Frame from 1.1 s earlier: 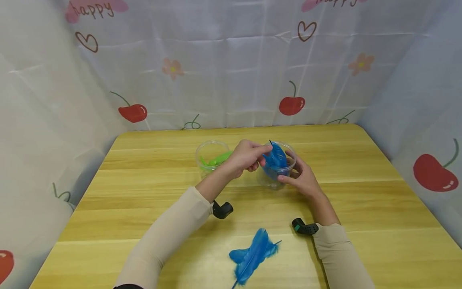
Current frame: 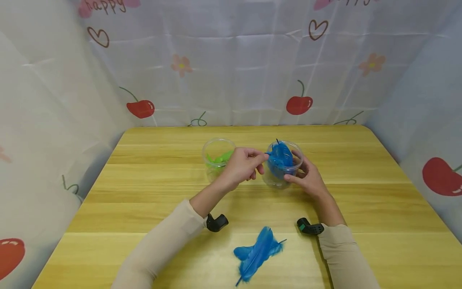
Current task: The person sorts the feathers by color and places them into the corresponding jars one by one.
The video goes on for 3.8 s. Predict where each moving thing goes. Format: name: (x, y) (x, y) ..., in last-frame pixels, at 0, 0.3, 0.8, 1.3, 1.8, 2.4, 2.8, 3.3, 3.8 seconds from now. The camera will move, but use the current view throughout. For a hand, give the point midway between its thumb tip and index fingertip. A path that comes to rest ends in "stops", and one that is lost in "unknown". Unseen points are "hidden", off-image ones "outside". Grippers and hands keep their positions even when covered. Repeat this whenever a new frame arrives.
left hand: (270, 158) (269, 166) (269, 181) (270, 193) (271, 205) (269, 221) (269, 227) (269, 234) (268, 233)

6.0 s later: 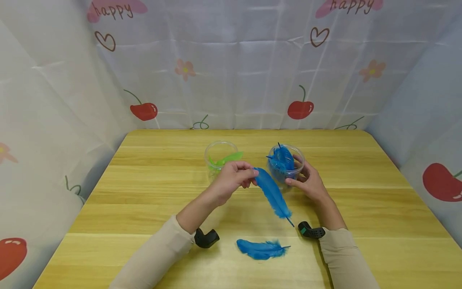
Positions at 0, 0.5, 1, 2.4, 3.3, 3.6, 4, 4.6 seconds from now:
blue feather: (273, 193) (273, 171) (275, 154) (287, 160) (283, 160) stops
left hand: (259, 174) (253, 158) (254, 146) (280, 151) (274, 154) (269, 158) (265, 167) (257, 185)

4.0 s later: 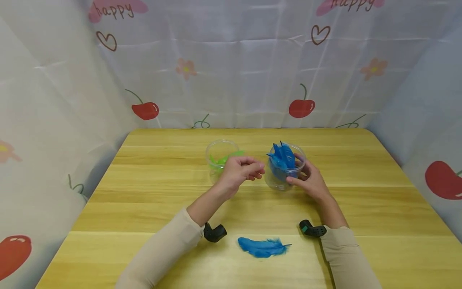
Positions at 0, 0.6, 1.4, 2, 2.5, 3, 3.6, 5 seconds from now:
blue feather: (263, 248) (263, 248) (263, 248) (263, 248) (263, 248) (263, 248) (263, 248) (262, 200)
left hand: (266, 166) (258, 183) (251, 208) (245, 228) (241, 240) (242, 242) (241, 242) (253, 207)

